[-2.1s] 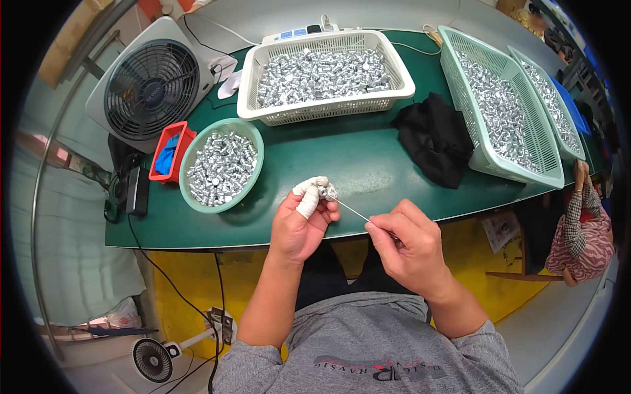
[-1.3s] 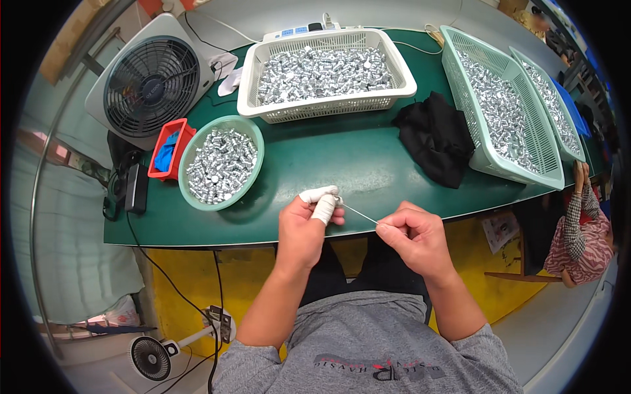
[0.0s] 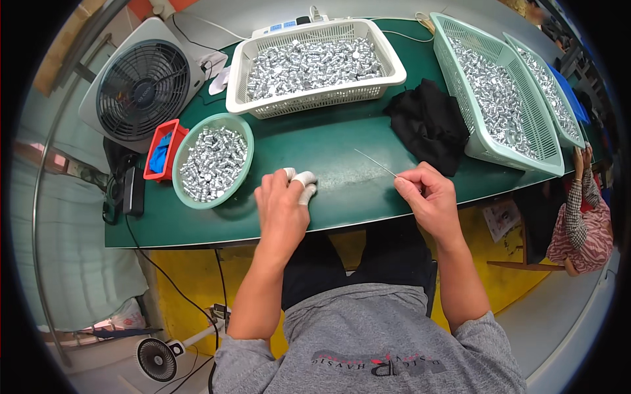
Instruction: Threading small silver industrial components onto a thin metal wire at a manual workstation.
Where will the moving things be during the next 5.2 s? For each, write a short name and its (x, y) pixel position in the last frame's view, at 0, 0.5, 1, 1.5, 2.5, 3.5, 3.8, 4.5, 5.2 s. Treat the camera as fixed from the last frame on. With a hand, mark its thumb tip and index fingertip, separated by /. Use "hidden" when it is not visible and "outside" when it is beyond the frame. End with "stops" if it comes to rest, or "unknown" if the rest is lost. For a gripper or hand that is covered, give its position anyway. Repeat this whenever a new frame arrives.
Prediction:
thin metal rod tool: (372, 181) (380, 161) (382, 162) (377, 174) (379, 168) (359, 203) (357, 205) (361, 210) (364, 209)
small silver metal component: (318, 187) (310, 181) (311, 182) (315, 158) hidden hidden hidden hidden hidden
small silver metal component: hidden hidden hidden hidden hidden (316, 184) (315, 183) (321, 190) (329, 192)
left hand: (303, 186)/(303, 177) (299, 185)/(300, 172) (319, 194)/(307, 176) (320, 164)/(309, 144) (231, 155)/(226, 144) (301, 181)/(318, 172) (301, 180)/(315, 170) (305, 184)/(320, 182) (317, 190)/(326, 186)

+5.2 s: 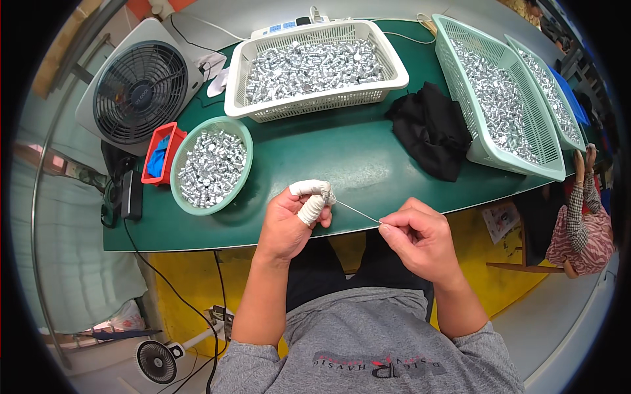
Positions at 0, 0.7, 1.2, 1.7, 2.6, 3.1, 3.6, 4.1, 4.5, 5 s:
thin metal rod tool: (365, 216) (366, 217) (359, 215) (364, 216) (372, 217) (356, 218) (356, 222) (364, 223) (360, 219) (383, 188)
small silver metal component: (329, 198) (344, 203) (310, 186) (316, 190) (319, 194) (311, 189) (320, 198) (328, 206) (326, 206) (294, 178)
left hand: (317, 196)/(326, 191) (335, 202)/(340, 198) (296, 184)/(314, 185) (299, 183)/(323, 194) (314, 202)/(322, 194) (299, 195)/(314, 179) (307, 199)/(320, 187) (322, 207)/(328, 196) (317, 205)/(322, 195) (304, 189)/(301, 176)

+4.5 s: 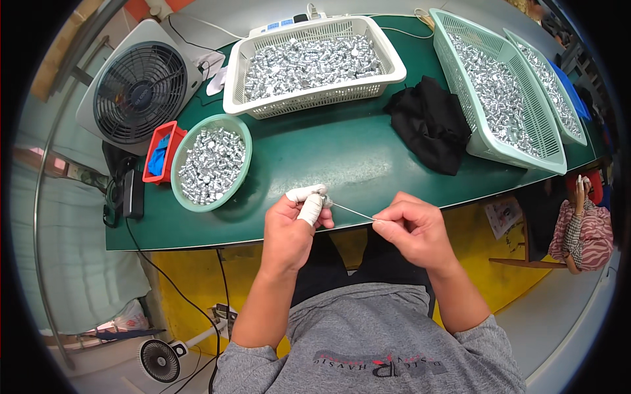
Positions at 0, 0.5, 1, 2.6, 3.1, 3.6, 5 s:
thin metal rod tool: (360, 214) (382, 182) (381, 169) (384, 162) (383, 162) hidden (383, 164)
small silver metal component: (326, 201) (294, 173) hidden (308, 180) (305, 187) (289, 184) hidden
left hand: (318, 200)/(322, 190) (304, 184)/(300, 171) (307, 184)/(305, 176) (306, 193)/(303, 172) (302, 193)/(305, 176) (284, 193)/(293, 174) (237, 165)/(241, 154)
right hand: (379, 225)/(379, 223) (396, 199)/(396, 199) (401, 188)/(402, 188) (402, 181)/(402, 180) (400, 181)/(402, 180) unknown

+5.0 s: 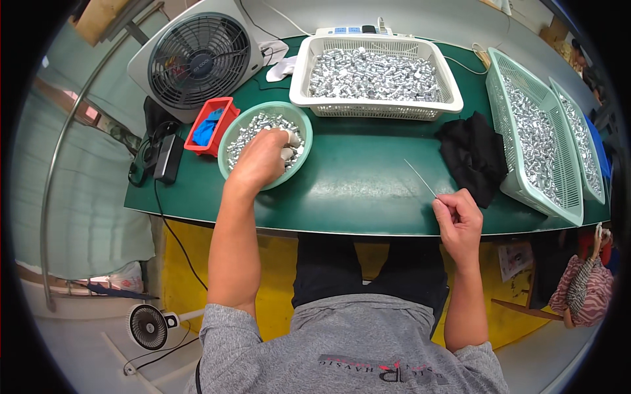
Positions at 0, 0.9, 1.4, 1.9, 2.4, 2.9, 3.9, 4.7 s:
thin metal rod tool: (425, 184) (403, 214) (403, 214) (406, 216) (405, 219) (406, 224) (398, 214) (397, 214)
small silver metal component: hidden (367, 181) (370, 186) (375, 188) (381, 198) (391, 209) (364, 181) (372, 188)
left hand: (285, 155)/(291, 144) (360, 187)/(368, 171) (361, 188)/(374, 178) (363, 192)/(377, 181) (372, 201)/(382, 196) (383, 206)/(390, 200) (350, 176)/(372, 180) (355, 180)/(376, 189)
right hand: (438, 204)/(439, 202) (417, 234)/(418, 233) (416, 234)/(416, 232) (419, 234)/(419, 234) (417, 236)/(419, 234) (415, 243)/(417, 237) (408, 234)/(410, 234) (406, 231)/(406, 231)

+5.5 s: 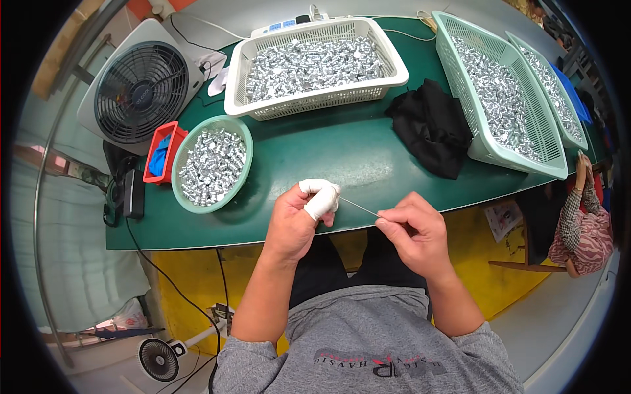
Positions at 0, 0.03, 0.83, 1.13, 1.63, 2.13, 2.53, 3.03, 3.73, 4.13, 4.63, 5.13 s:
thin metal rod tool: (365, 209) (365, 209) (356, 210) (356, 214) (360, 214) (359, 215) (366, 216) (362, 218) (360, 213) (363, 215) (359, 212) (386, 184)
small silver metal component: (336, 194) (333, 193) (316, 186) (317, 188) (327, 194) (329, 202) (330, 206) (329, 204) (328, 200) (332, 202) (328, 196) hidden
left hand: (324, 194)/(333, 192) (322, 195)/(331, 192) (299, 191)/(318, 178) (302, 193)/(318, 180) (320, 198)/(322, 187) (321, 201)/(324, 191) (322, 207)/(327, 197) (323, 206)/(325, 195) (322, 202)/(325, 193) (324, 205)/(328, 195) (323, 202)/(325, 191) (303, 188)/(298, 180)
right hand: (382, 221)/(382, 219) (384, 221)/(384, 220) (378, 230)/(378, 225) (376, 230)/(374, 227) (382, 229)/(383, 228) (381, 228)/(379, 228) (386, 229)/(386, 226) (381, 234)/(380, 229) (379, 230)/(378, 228) (383, 228)/(381, 228) (378, 227)/(375, 228) (401, 203)/(401, 202)

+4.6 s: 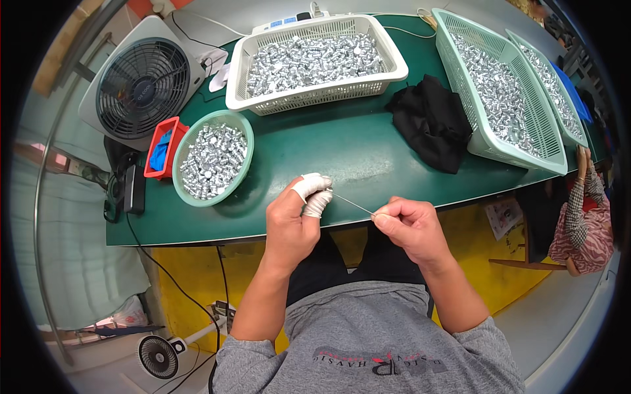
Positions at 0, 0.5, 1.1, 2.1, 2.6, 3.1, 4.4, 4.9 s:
thin metal rod tool: (359, 206) (386, 178) (394, 152) (392, 157) (391, 158) (392, 158) (394, 160) (379, 189)
small silver metal component: (328, 190) hidden hidden (314, 181) (312, 178) (311, 179) hidden hidden
left hand: (323, 196)/(326, 185) (304, 182)/(299, 174) (302, 182)/(298, 174) (315, 194)/(308, 172) (310, 190)/(308, 170) (304, 187)/(312, 170) (226, 146)/(222, 136) (314, 176)/(320, 160)
right hand: (378, 221)/(375, 222) (401, 197)/(401, 196) (415, 175)/(413, 174) (408, 180)/(409, 178) (408, 180)/(409, 178) (408, 180)/(409, 177) (411, 179)/(411, 176) (395, 208)/(391, 204)

